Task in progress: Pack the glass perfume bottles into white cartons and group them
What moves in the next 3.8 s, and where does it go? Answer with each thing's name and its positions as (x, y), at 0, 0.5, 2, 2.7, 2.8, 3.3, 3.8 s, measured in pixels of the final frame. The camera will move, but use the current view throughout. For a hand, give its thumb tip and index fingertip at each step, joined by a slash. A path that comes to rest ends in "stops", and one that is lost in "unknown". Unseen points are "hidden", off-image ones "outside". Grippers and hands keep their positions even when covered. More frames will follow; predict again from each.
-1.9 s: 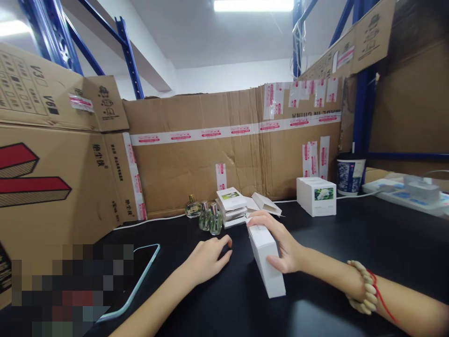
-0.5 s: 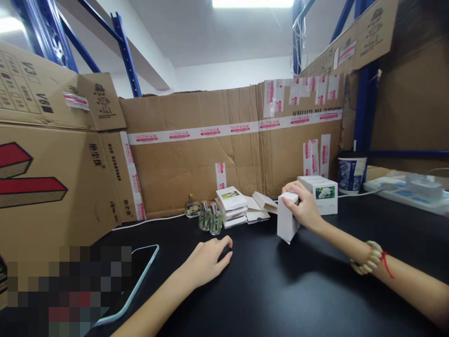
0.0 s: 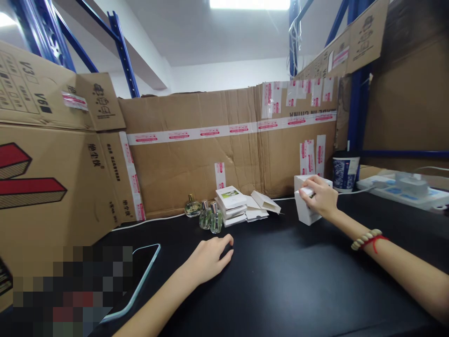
closed white carton with flower picture: (307, 206) (308, 209) (325, 202) stops
right hand: (298, 189)/(302, 189) (296, 194)/(299, 196) (310, 185)/(313, 188) (321, 180)/(316, 178) (320, 179)/(316, 177) (278, 203)/(275, 204) (274, 209)/(271, 208)

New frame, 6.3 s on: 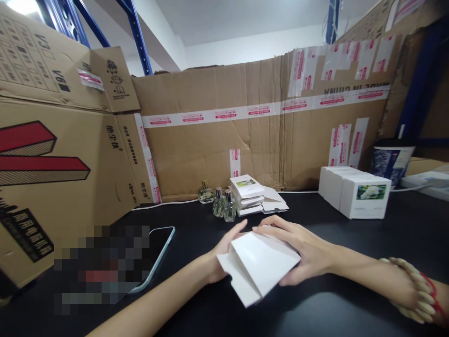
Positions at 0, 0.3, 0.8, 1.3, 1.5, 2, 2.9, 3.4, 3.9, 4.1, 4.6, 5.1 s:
plain white cardboard liner: (261, 265) (265, 222) (263, 230) (261, 231) (264, 231) (272, 227) (269, 233) (267, 231) (267, 232) (267, 232) (267, 232) (268, 229)
left hand: (246, 221)/(264, 242) (230, 209)/(259, 222) (236, 219)/(265, 232) (235, 212)/(266, 231) (239, 212)/(269, 231) (258, 232)/(278, 234) (250, 218)/(276, 233) (242, 217)/(276, 237) (238, 220)/(271, 250) (238, 221)/(271, 250) (240, 221)/(271, 251) (235, 213)/(265, 230)
right hand: (281, 286)/(253, 230) (272, 235)/(262, 207) (272, 233)/(260, 212) (271, 249)/(261, 208) (274, 252)/(263, 211) (271, 244)/(264, 206) (272, 246)/(262, 207) (273, 243)/(262, 208) (272, 239)/(261, 209) (272, 240)/(261, 209) (273, 244)/(261, 210) (274, 257)/(263, 208)

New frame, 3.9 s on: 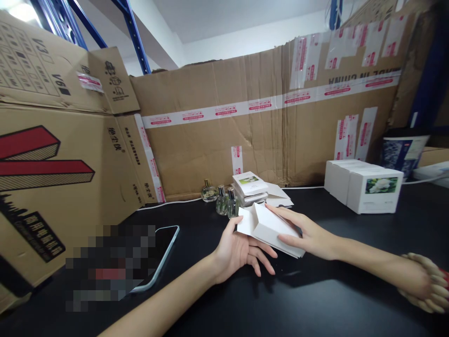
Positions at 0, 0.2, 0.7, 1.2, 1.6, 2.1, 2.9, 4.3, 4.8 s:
plain white cardboard liner: (272, 229) (272, 229) (272, 229) (272, 226) (272, 225) (272, 226) (271, 224) (280, 202) (280, 203)
left hand: (241, 218)/(276, 248) (241, 218)/(276, 247) (243, 218)/(276, 248) (238, 211)/(270, 227) (239, 212)/(269, 227) (240, 213)/(270, 230) (241, 215)/(271, 234) (245, 215)/(246, 199) (247, 214)/(247, 196)
right hand: (277, 236)/(265, 206) (276, 237)/(265, 205) (278, 241)/(265, 207) (280, 254)/(266, 204) (279, 253)/(265, 206) (278, 252)/(266, 206) (276, 252)/(267, 203) (274, 224)/(281, 187) (274, 223)/(281, 187)

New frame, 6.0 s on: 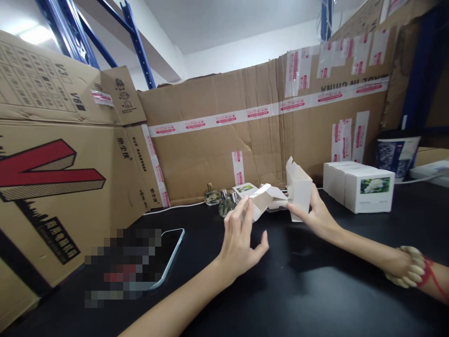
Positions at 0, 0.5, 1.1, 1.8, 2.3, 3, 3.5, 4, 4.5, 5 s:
plain white cardboard liner: (299, 190) (301, 191) (298, 196) (293, 203) (291, 202) (292, 202) (290, 203) (289, 202) (292, 203) (293, 205)
white carton with flower picture and open flap: (261, 201) (264, 208) (260, 211) (263, 213) (259, 213) (256, 214) stops
left hand: (260, 230)/(256, 202) (257, 228)/(262, 211) (253, 228)/(259, 218) (253, 230)/(262, 216) (252, 227)/(258, 218) (257, 230)/(264, 222) (259, 232)/(263, 219) (259, 231)/(266, 219) (258, 232)/(268, 224) (259, 233)/(264, 223)
right hand: (286, 204)/(295, 183) (296, 193)/(286, 195) (302, 194)/(282, 199) (298, 199)/(283, 208) (296, 196)/(277, 197) (284, 206)/(279, 202) (276, 217)/(281, 205) (276, 214)/(281, 199) (286, 205)/(287, 197) (283, 209)/(283, 201)

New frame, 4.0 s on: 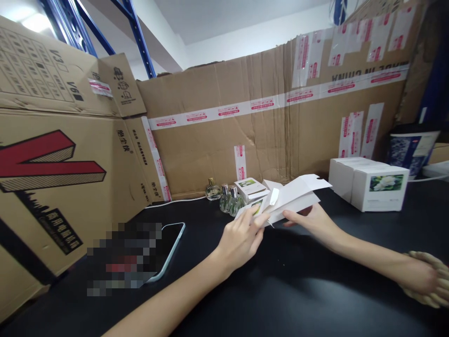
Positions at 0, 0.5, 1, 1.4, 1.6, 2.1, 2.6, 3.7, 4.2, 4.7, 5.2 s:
plain white cardboard liner: (293, 198) (297, 199) (297, 201) (289, 197) (263, 180) (277, 186) (278, 199) hidden hidden hidden hidden
white carton with flower picture and open flap: (255, 212) (256, 211) (257, 211) (259, 221) (271, 223) (276, 229) (280, 228) (277, 221) (312, 208) (284, 207) (278, 211)
left hand: (260, 227)/(268, 215) (260, 229)/(270, 220) (261, 229)/(266, 220) (264, 229)/(258, 209) (260, 220)/(247, 198) (259, 226)/(252, 196) (261, 229)/(252, 198) (261, 224)/(246, 196) (257, 223)/(259, 208) (268, 241)/(271, 244) (240, 216)/(247, 202)
right hand: (279, 211)/(285, 195) (290, 201)/(290, 193) (286, 206)/(287, 198) (278, 220)/(280, 195) (280, 214)/(289, 179) (284, 216)/(303, 175) (284, 222)/(291, 189) (281, 207)/(280, 193) (302, 199)/(286, 205) (291, 197)/(287, 197) (276, 227)/(274, 207)

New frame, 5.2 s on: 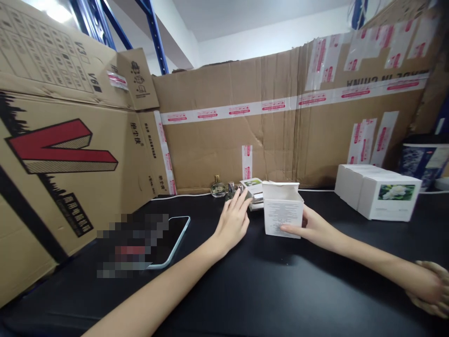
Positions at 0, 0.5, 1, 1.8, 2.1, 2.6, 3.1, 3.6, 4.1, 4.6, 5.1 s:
white carton with flower picture and open flap: (283, 212) (281, 212) (281, 212) (283, 208) (285, 206) (276, 211) (281, 219) (273, 220) stops
glass perfume bottle with silver cap: (239, 194) (243, 203) (241, 208) (253, 215) (267, 218) (289, 220) (283, 213) (279, 214) (287, 209) (296, 212) (287, 212)
left hand: (245, 214)/(252, 200) (243, 214)/(246, 200) (241, 212)/(241, 208) (257, 219)/(250, 211) (266, 224)/(257, 219) (271, 237)/(274, 232) (261, 225)/(268, 218) (268, 226)/(264, 215) (265, 224)/(261, 218) (265, 221)/(266, 214) (266, 219)/(265, 213)
right hand: (281, 227)/(279, 208) (280, 227)/(276, 204) (280, 227)/(277, 207) (289, 207)/(292, 191) (294, 203)/(303, 180) (291, 220)/(294, 192) (291, 230)/(293, 211) (281, 235)/(275, 208) (281, 236)/(275, 213) (280, 234)/(274, 211) (281, 231)/(275, 209)

